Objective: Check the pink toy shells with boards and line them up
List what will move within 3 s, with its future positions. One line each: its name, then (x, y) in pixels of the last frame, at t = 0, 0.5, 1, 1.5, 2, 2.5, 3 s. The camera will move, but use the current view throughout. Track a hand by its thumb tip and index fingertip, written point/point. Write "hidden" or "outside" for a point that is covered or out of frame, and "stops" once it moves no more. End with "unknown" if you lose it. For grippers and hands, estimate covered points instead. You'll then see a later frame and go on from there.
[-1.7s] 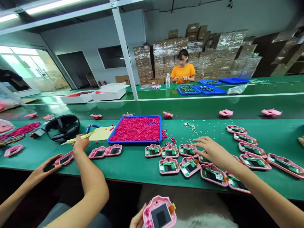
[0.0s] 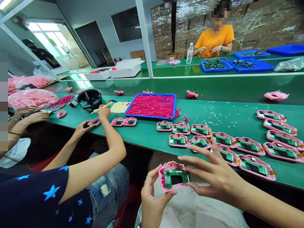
pink toy shell with screen: (174, 177) (178, 183) (175, 178) (184, 179) (190, 179) (185, 183) (181, 187)
green circuit board: (175, 177) (176, 183) (174, 177) (186, 178) (193, 178) (187, 184) (182, 190)
left hand: (176, 190)/(160, 167) (180, 203)/(166, 172) (172, 176)/(166, 174) (182, 176)/(173, 173) (186, 172)/(177, 170) unknown
right hand: (189, 179)/(181, 172) (188, 187)/(181, 177) (186, 180)/(181, 169) (191, 176)/(190, 171) (196, 174)/(195, 172) unknown

